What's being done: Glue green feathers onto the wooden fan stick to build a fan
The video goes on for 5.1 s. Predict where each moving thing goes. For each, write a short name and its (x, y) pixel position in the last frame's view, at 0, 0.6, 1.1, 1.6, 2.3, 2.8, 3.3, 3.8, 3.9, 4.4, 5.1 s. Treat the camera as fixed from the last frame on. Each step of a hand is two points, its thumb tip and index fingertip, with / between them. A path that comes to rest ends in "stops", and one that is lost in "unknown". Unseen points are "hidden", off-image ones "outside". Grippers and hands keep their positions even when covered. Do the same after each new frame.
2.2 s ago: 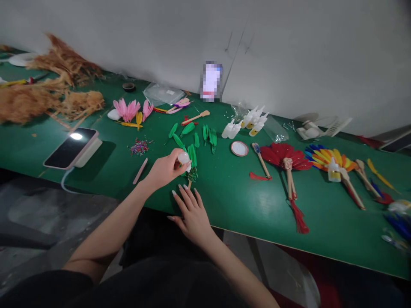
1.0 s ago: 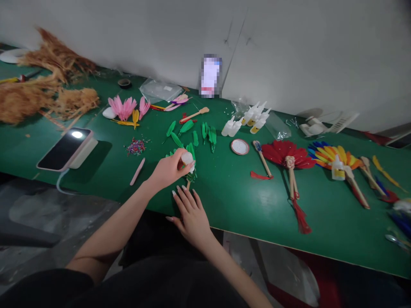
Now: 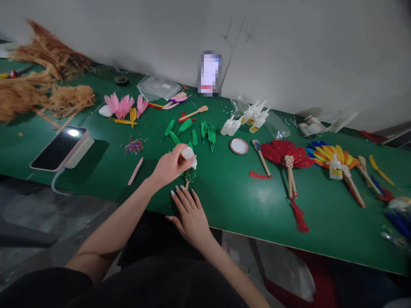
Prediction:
small white glue bottle: (189, 157) (188, 155) (193, 165) (191, 166) (193, 166) (190, 161) (179, 154) (186, 162) (188, 164) (181, 161) (180, 162)
left hand: (194, 161)/(190, 154) (192, 159)/(187, 151) (195, 166)/(191, 160) (194, 168)/(190, 161) (196, 167)/(192, 161) (195, 164)/(190, 157) (182, 154)/(177, 151) (190, 164)/(185, 159) (192, 167)/(187, 160) (185, 164)/(180, 158) (184, 166)/(179, 160)

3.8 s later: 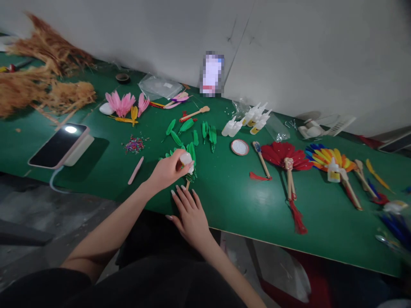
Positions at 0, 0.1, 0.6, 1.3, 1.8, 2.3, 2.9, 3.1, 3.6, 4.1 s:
right hand: (170, 216)/(172, 193) (170, 216)/(172, 192) (201, 184)/(201, 176) (194, 187)/(192, 179) (198, 191)/(201, 175) (197, 193)/(200, 176) (196, 190)/(199, 173) (198, 191)/(200, 175) (199, 189)/(202, 173) (195, 187)/(196, 171)

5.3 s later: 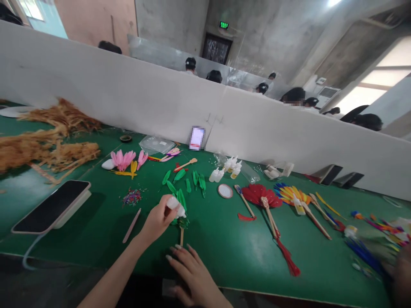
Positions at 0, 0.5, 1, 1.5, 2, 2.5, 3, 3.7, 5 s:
small white glue bottle: (176, 206) (169, 201) (180, 206) (180, 200) (186, 208) (182, 203) (183, 202) (189, 206) (177, 205)
left hand: (177, 207)/(175, 202) (171, 202)/(167, 197) (181, 210)/(180, 203) (184, 204)/(180, 198) (188, 211)/(186, 205) (184, 207)/(182, 200) (185, 204)/(182, 199) (190, 207)/(188, 202) (181, 208)/(175, 202)
right hand: (174, 291)/(168, 258) (162, 287)/(158, 252) (162, 285)/(159, 252) (162, 285)/(159, 252) (163, 282)/(159, 251) (162, 282)/(159, 251) unknown

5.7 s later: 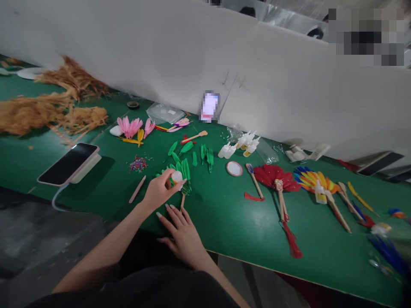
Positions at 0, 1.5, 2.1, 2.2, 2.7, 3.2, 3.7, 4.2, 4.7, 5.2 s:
small white glue bottle: (178, 179) (182, 178) (178, 174) (178, 174) (180, 173) (181, 176) (184, 178) stops
left hand: (182, 183)/(176, 177) (185, 181)/(181, 175) (183, 177)/(177, 172) (183, 176)/(176, 172) (183, 176)/(178, 171) (184, 180)/(180, 174) (186, 181)/(182, 176) (188, 180)/(183, 174) stops

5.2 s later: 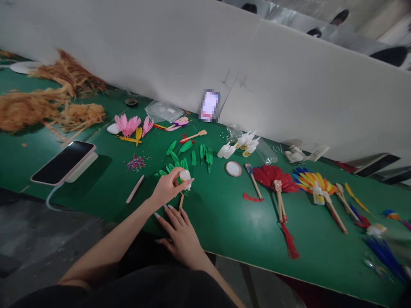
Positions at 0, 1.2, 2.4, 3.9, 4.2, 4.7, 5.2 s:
small white glue bottle: (186, 178) (198, 181) (218, 181) stops
left hand: (188, 181)/(185, 174) (190, 172)/(195, 179) (171, 169)/(165, 172) (167, 164)/(165, 171) (172, 165)/(168, 172) (170, 168)/(167, 171) (164, 166)/(162, 170)
right hand: (158, 242)/(157, 216) (189, 189)/(197, 170) (194, 209)/(199, 197) (163, 231)/(161, 207) unknown

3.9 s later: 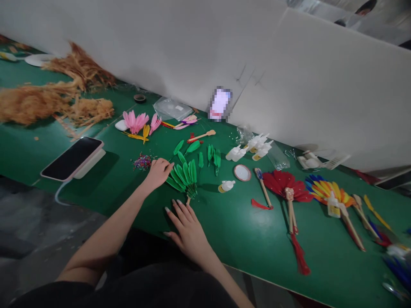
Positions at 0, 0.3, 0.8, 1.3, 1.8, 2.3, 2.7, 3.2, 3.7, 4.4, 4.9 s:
small white glue bottle: (227, 186) (227, 186) (227, 186) (227, 186) (227, 186) (227, 186) (227, 186) (227, 186) (227, 186) (237, 177) (238, 173)
bunch of green feathers: (216, 157) (216, 157) (216, 157) (216, 157) (216, 157) (216, 157) (216, 157) (216, 157) (215, 155) (210, 143) (183, 148)
left hand: (174, 164)/(171, 171) (179, 166)/(174, 172) (176, 169)/(173, 171) (170, 166)/(168, 170) (169, 168)/(165, 174) (167, 161)/(164, 165) (175, 159)/(182, 154) (176, 149)/(178, 147) (220, 165)/(218, 155) (212, 154)/(215, 138) (188, 158)/(185, 140)

